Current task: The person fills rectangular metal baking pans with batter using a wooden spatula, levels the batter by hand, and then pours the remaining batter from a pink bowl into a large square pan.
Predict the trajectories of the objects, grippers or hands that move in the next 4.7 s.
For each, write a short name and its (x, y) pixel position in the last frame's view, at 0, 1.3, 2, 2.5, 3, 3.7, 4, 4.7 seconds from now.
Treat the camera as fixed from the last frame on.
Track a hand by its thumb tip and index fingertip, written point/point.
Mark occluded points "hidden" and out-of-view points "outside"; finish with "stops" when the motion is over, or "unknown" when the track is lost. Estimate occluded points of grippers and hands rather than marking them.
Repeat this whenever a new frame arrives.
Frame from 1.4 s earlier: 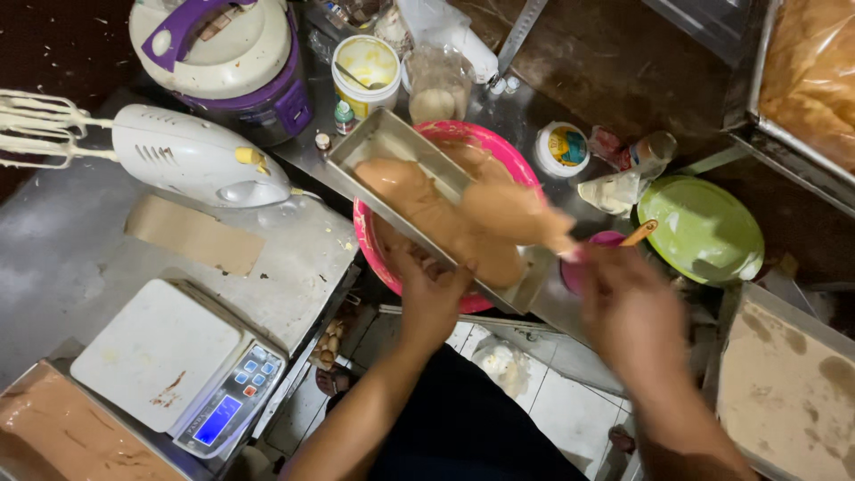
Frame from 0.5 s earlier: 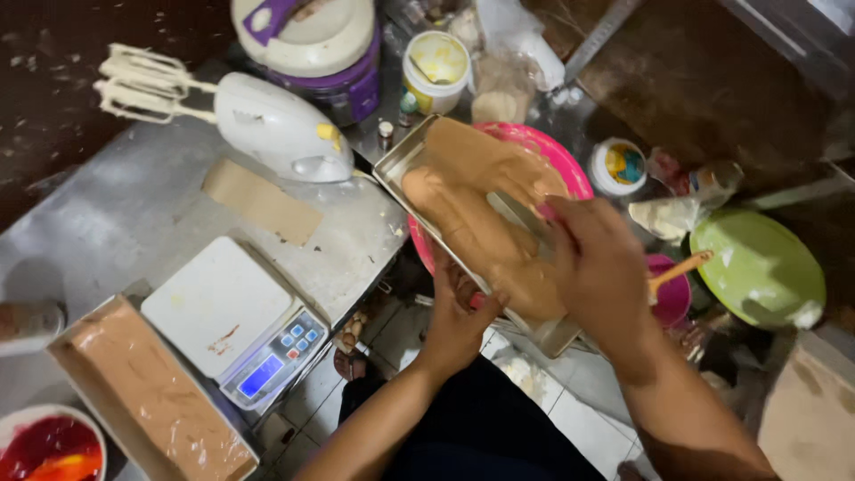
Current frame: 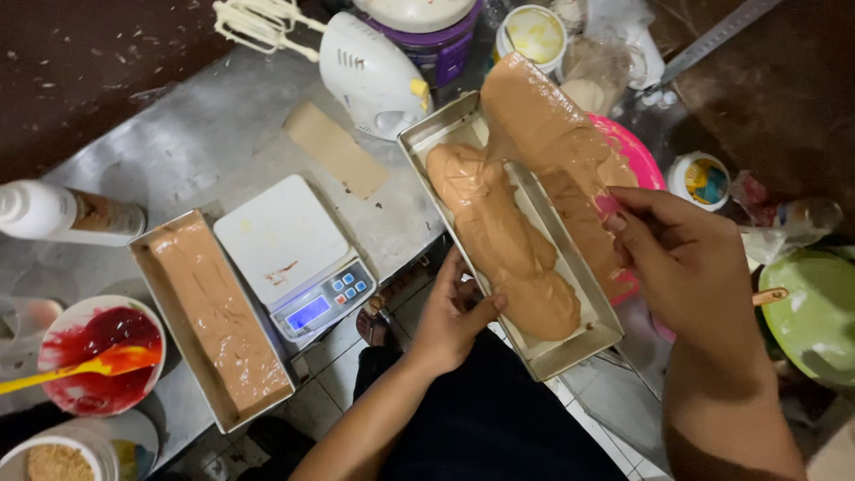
rectangular metal loaf pan: (508, 238) (268, 229) (256, 198) (254, 217) (244, 225) (256, 220) (260, 213) (460, 241)
batter-coated spatula with pink handle: (566, 147) (610, 218) (589, 229) (590, 227) (593, 226) (592, 227) (636, 241) (582, 228)
left hand: (503, 297)/(477, 239) (233, 267)/(234, 229) (242, 245)/(229, 234) (264, 265)/(245, 257) (202, 319)/(180, 312) (252, 244)/(257, 264) (262, 257)/(247, 262) (424, 271)/(405, 280)
right hand: (612, 216)/(607, 195) (627, 255)/(622, 251) (609, 261)/(607, 258) (611, 263)/(612, 258) (627, 252)/(635, 249) (623, 250)/(624, 250) (653, 243)/(648, 242) (613, 250)/(605, 242)

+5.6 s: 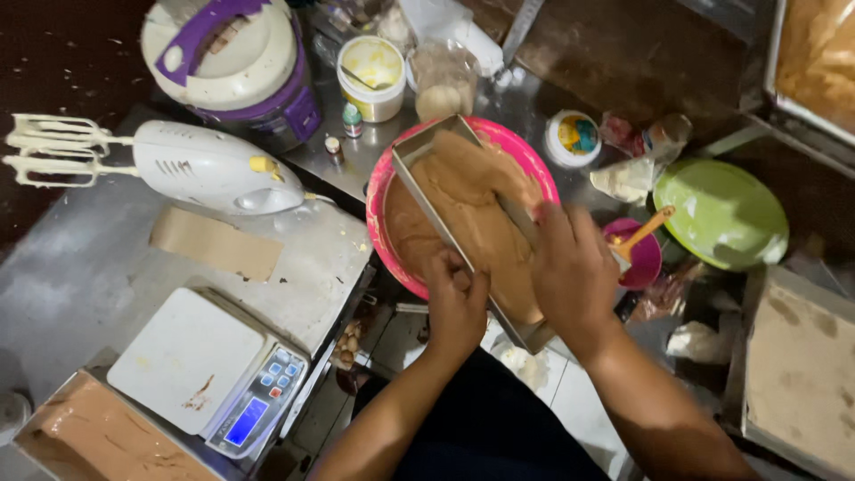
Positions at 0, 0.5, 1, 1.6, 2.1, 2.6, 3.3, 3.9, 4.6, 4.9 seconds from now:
rectangular metal loaf pan: (476, 232) (440, 212) (377, 269) (427, 203) (419, 191) (328, 301) (155, 352) (149, 348) stops
batter-coated spatula with pink handle: (505, 180) (509, 218) (480, 237) (574, 153) (513, 219) (530, 173) (488, 214) (497, 211) (504, 215) (529, 233)
left hand: (481, 260)/(457, 256) (436, 247)/(415, 247) (395, 322)/(374, 326) (439, 238)/(410, 238) (434, 239)/(408, 234) (312, 355)/(298, 361) (160, 393)/(151, 398) outside (103, 443)/(104, 436) (150, 396)/(133, 404)
right hand: (549, 214)/(548, 211) (551, 246)/(550, 236) (497, 235)/(493, 235) (611, 199)/(607, 186) (561, 264)/(561, 247) (559, 222)/(556, 207) (521, 242)/(517, 231) (536, 232)/(539, 225) (541, 238)/(544, 229) (548, 216)/(548, 216)

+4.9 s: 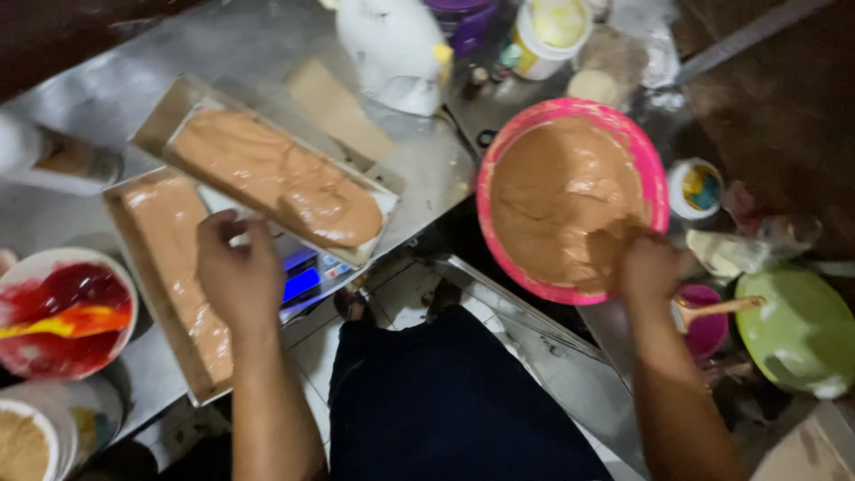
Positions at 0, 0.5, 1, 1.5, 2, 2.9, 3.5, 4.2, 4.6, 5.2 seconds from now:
rectangular metal loaf pan: (267, 171) (280, 176) (493, 199) (554, 191) (498, 206) (415, 216) (267, 199) (247, 185) stops
batter-coated spatula with pink handle: (608, 251) (577, 213) (717, 212) (645, 240) (628, 253) (625, 317) (540, 231) (248, 151) (238, 236) (253, 246)
left hand: (258, 214)/(237, 214) (273, 218)/(266, 226) (463, 228)/(445, 244) (526, 214)/(510, 214) (471, 227)/(455, 216) (376, 250)/(366, 262) (229, 212)/(225, 225) (166, 360)/(171, 355) (161, 355)/(161, 350) (202, 324)/(200, 312)
right hand: (636, 243)/(635, 243) (604, 240)/(599, 228) (738, 270)/(740, 253) (696, 284)/(693, 268) (671, 308)/(675, 284) (659, 366)/(656, 369) (584, 265)/(580, 243) (315, 167)/(295, 156) (293, 233)/(279, 231) (314, 225)/(297, 224)

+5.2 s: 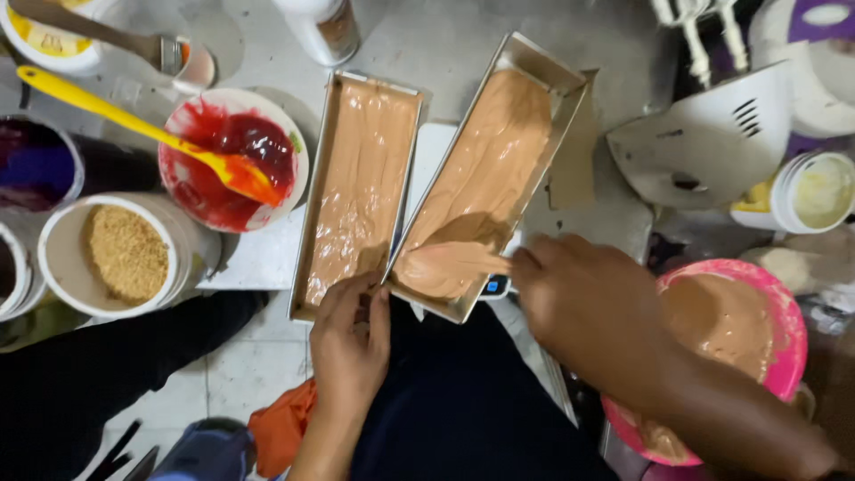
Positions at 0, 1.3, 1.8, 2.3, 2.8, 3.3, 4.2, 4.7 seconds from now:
rectangular metal loaf pan: (486, 176) (482, 177) (481, 178) (479, 181) (481, 180) (482, 186) (480, 187) (474, 196)
batter-coated spatula with pink handle: (474, 261) (514, 148) (550, 98) (543, 76) (558, 103) (545, 83) (572, 134) (508, 174)
left hand: (378, 294)/(378, 278) (376, 274)/(383, 262) (375, 273)/(380, 261) (373, 277)/(380, 266) (371, 278)/(381, 267) (374, 283)/(382, 268) (381, 287)/(384, 269) (502, 342)/(500, 337)
right hand: (554, 291)/(535, 277) (581, 147)/(592, 168) (596, 124)/(619, 131) (617, 116)/(605, 115) (621, 135)/(617, 148) (598, 103)/(603, 106) (642, 171)/(630, 178) (540, 223)/(553, 208)

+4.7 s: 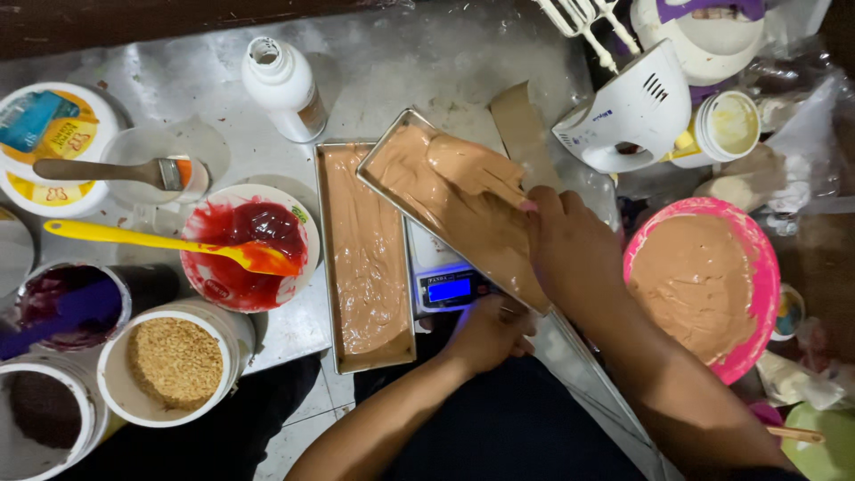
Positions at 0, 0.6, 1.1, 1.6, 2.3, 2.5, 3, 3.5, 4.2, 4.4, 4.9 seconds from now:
rectangular metal loaf pan: (465, 211) (479, 207) (489, 224) (490, 229) (494, 222) (496, 219) (500, 217) (499, 220) (493, 225) (504, 229) (512, 224)
batter-coated spatula with pink handle: (494, 183) (473, 211) (469, 231) (469, 226) (583, 235) (485, 235) (487, 244) (563, 233) (604, 222) (588, 223) (607, 202)
left hand: (534, 325)/(530, 322) (367, 195)/(360, 193) (373, 256)/(367, 252) (372, 260)/(366, 256) (371, 261)/(369, 256) (373, 252)/(368, 247) (373, 239)/(365, 238) (377, 260)/(372, 257) (379, 273)/(365, 262) (406, 302)/(383, 286) (402, 296)/(388, 290)
right hand: (534, 214)/(539, 199) (508, 232)/(514, 215) (497, 251)/(510, 245) (494, 245)/(503, 249) (621, 247)/(622, 244) (532, 257)/(537, 253) (524, 267)/(526, 255) (605, 257)/(608, 253) (628, 263)/(646, 263) (623, 259)/(636, 264) (634, 246)/(645, 246)

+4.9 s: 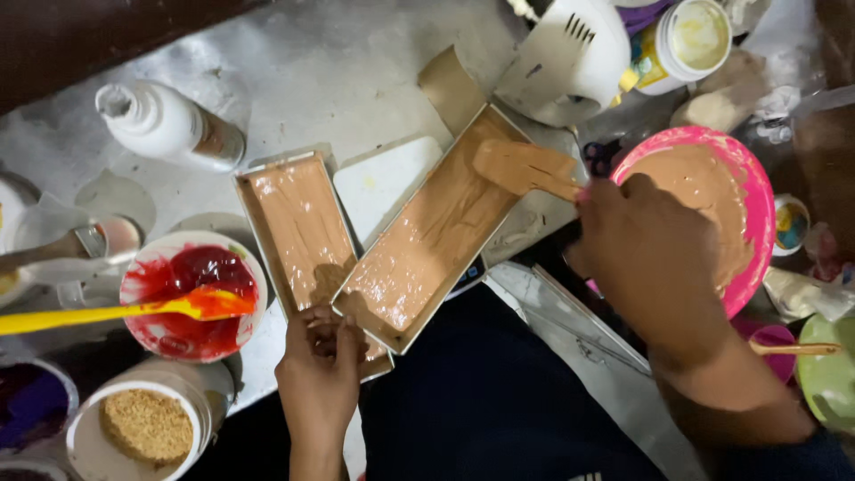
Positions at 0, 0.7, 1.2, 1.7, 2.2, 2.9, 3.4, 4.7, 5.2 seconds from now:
batter-coated spatula with pink handle: (545, 174) (529, 178) (521, 148) (540, 163) (552, 170) (549, 162) (482, 228) (520, 212) (501, 243)
left hand: (347, 322)/(334, 318) (348, 324)/(337, 321) (345, 325)/(335, 320) (342, 330)/(332, 327) (344, 332)/(331, 330) (334, 338)/(322, 335) (327, 343)/(314, 342) (337, 338)/(329, 335) (360, 333)/(355, 335)
right hand: (580, 217)/(594, 214) (581, 183)/(617, 213) (597, 168)/(598, 179) (612, 176)/(615, 208) (613, 186)/(632, 219) (628, 178)/(618, 193) (559, 219)/(565, 249) (576, 207)/(599, 234) (556, 248)/(560, 242)

